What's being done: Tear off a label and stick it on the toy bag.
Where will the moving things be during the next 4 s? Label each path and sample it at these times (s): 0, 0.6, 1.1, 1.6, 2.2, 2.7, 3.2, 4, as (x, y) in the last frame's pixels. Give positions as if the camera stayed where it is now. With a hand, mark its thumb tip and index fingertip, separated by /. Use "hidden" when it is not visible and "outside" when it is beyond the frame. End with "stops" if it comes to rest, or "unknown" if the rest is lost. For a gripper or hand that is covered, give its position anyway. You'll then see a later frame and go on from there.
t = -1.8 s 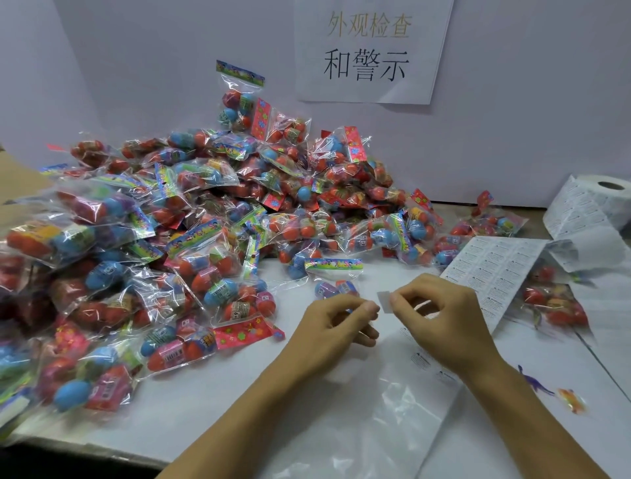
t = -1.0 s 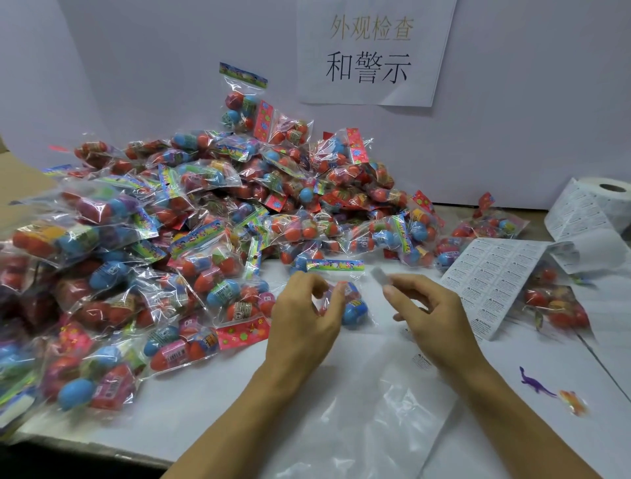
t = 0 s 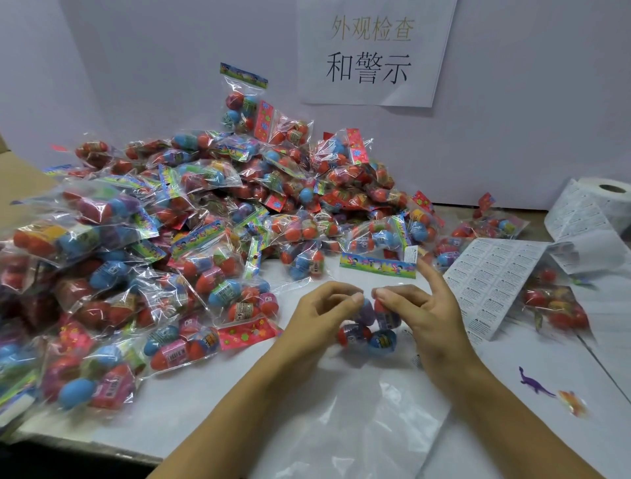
small white label: (411, 254) (419, 257) (368, 311) (368, 310) (366, 295) (366, 297) (365, 294) (368, 300)
clear bag of toy eggs: (371, 311) (360, 281) (355, 277) (356, 279) (345, 265) (344, 268) (345, 265) (348, 274)
left hand: (366, 300)/(366, 295) (361, 302)/(352, 281) (356, 299)/(344, 273) (367, 314)/(347, 277) (362, 298)/(334, 261) (360, 303)/(336, 264) (359, 298)/(334, 263) (360, 296)/(341, 270)
right hand: (377, 293)/(409, 254) (420, 263)/(419, 256) (371, 304)/(377, 314) (367, 306)/(376, 316) (381, 285)/(375, 279) (373, 295)/(376, 298) (392, 291)/(395, 299) (379, 289)/(369, 286)

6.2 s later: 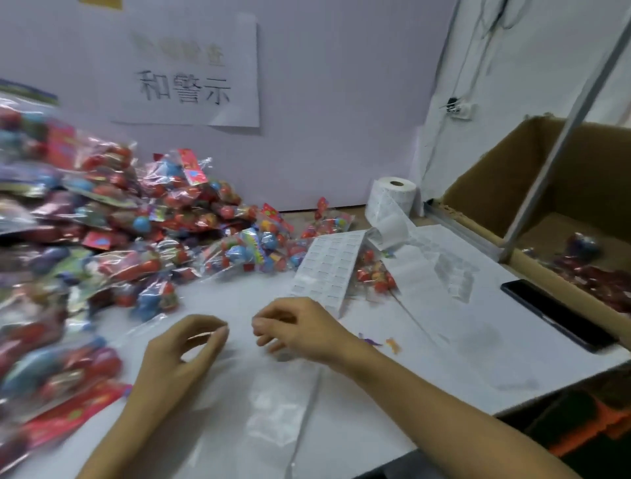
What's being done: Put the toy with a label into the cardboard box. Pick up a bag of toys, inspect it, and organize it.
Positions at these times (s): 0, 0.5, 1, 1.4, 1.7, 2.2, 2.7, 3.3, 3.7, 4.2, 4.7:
clear bag of toy eggs: (148, 294) (148, 294) (169, 299) (198, 307) (199, 304) (188, 321) (206, 329) (213, 326) (210, 305) (194, 297) (194, 288)
left hand: (231, 333)/(232, 329) (187, 326)/(172, 292) (197, 321)/(181, 323) (193, 325)/(173, 300) (192, 321)/(157, 284) (187, 304)/(191, 303) (204, 309)/(209, 311) (194, 299)/(207, 306) (208, 309)/(209, 306) (181, 303)/(194, 297) (208, 323)/(179, 288)
right hand: (259, 321)/(258, 325) (207, 328)/(202, 331) (216, 312)/(212, 318) (223, 306)/(236, 287) (224, 314)/(234, 291) (224, 289)/(222, 290) (216, 304)/(218, 316) (222, 292)/(222, 310) (233, 284)/(227, 291) (222, 294)/(221, 309) (212, 313)/(218, 301)

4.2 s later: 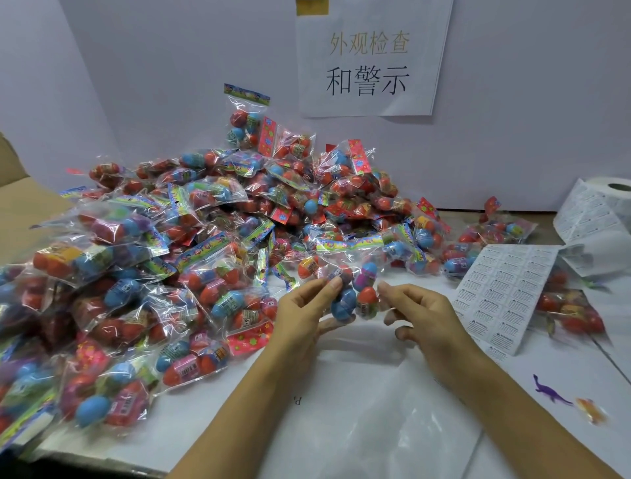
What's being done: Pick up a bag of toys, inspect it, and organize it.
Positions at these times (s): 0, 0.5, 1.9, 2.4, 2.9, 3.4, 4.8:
clear bag of toy eggs: (353, 281) (352, 273) (360, 273) (356, 281) (341, 277) (369, 266) (365, 275)
left hand: (342, 284)/(351, 281) (361, 309)/(336, 269) (345, 320)/(343, 271) (350, 297)/(355, 284) (357, 300)/(339, 277) (351, 292)/(339, 294) (348, 320)/(345, 283)
right hand: (381, 286)/(374, 300) (367, 301)/(371, 291) (385, 311)/(373, 289) (395, 325)/(363, 303) (340, 337)/(355, 294) (378, 301)/(376, 292) (387, 315)/(367, 294)

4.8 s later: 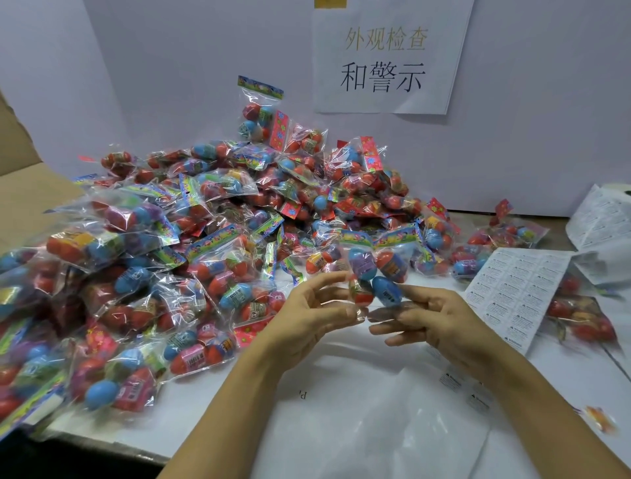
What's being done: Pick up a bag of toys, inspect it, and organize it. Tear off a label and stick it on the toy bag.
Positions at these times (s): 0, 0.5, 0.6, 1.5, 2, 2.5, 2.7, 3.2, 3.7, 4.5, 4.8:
clear bag of toy eggs: (375, 273) (352, 275) (360, 275) (347, 298) (345, 291) stops
long strip of label backing paper: (501, 315) (501, 315) (501, 315) (501, 315) (501, 315) (491, 310) (487, 308) (486, 301) stops
left hand: (355, 317)/(354, 280) (367, 310)/(346, 284) (371, 312)/(353, 289) (347, 299)/(347, 275) (437, 383)/(407, 355) (403, 365)/(408, 329) (412, 344)/(406, 336) (394, 332)/(409, 332) stops
right hand: (395, 314)/(376, 292) (387, 298)/(395, 273) (373, 304)/(378, 284) (432, 320)/(397, 310) (440, 312)/(408, 289) (418, 327)/(396, 323) (410, 327)/(388, 307) (393, 330)/(401, 325) (397, 328)/(395, 330) (397, 327)/(399, 335) (389, 328)/(404, 336)

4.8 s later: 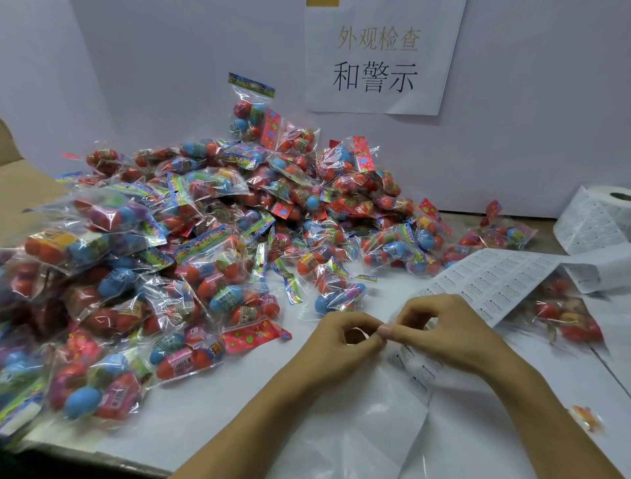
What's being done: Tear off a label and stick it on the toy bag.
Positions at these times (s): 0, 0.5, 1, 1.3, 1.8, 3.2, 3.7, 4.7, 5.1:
clear bag of toy eggs: (335, 292) (335, 292) (335, 292) (335, 292) (338, 293) (371, 307) (367, 308) (344, 276) (347, 277)
small white label: (386, 331) (424, 298) (379, 308) (379, 306) (397, 253) (458, 250) (443, 249) (384, 289) (376, 298)
long strip of label backing paper: (476, 301) (442, 322) (479, 314) stops
left hand: (383, 334)/(398, 334) (381, 333)/(389, 314) (368, 299)/(386, 319) (365, 303)/(380, 316) (348, 301)/(341, 288) (377, 304)/(373, 301) (357, 287)/(369, 290) (354, 293)/(354, 281) (354, 289)/(357, 281)
right hand: (381, 330)/(396, 337) (421, 297)/(426, 312) (380, 312)/(386, 287) (370, 318)/(379, 289) (384, 295)/(393, 263) (391, 287)/(444, 252) (380, 291)/(428, 249) (390, 291)/(388, 296) (381, 297)/(384, 306)

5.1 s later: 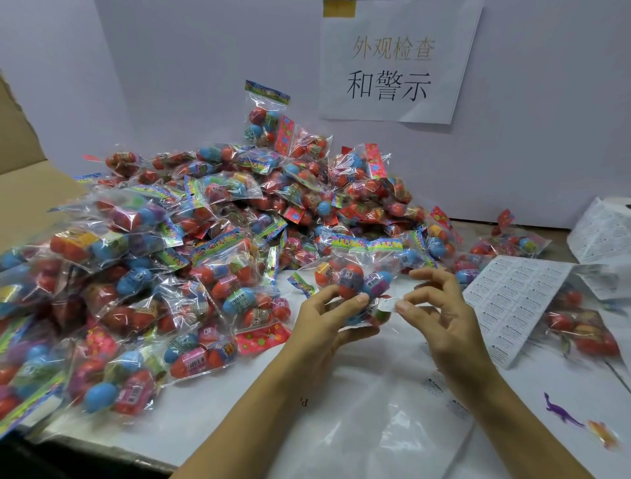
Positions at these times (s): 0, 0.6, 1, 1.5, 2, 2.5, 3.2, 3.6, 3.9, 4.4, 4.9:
clear bag of toy eggs: (361, 282) (345, 293) (343, 298) (343, 298) (333, 293) (372, 316) (373, 305) (359, 284) (356, 283) (357, 280) (355, 278)
small white label: (387, 304) (373, 317) (368, 318) (365, 318) (365, 319) (433, 268) (443, 270) (385, 303) (375, 311) stops
left hand: (366, 295)/(368, 287) (373, 299)/(358, 283) (367, 304)/(355, 287) (364, 305)/(351, 287) (346, 281)/(340, 279) (369, 289)/(381, 298) (367, 286)/(376, 300) (365, 295)/(351, 276) (360, 292)/(357, 275) (375, 310)/(348, 274) (377, 310)/(351, 270)
right hand: (392, 303)/(396, 312) (375, 316)/(385, 317) (375, 320)/(379, 320) (370, 321)/(374, 318) (368, 324)/(371, 316) (395, 300)/(438, 266) (423, 282)/(447, 268) (398, 305)/(390, 309) (387, 312)/(384, 316) (389, 310)/(385, 312) (388, 306)/(392, 299)

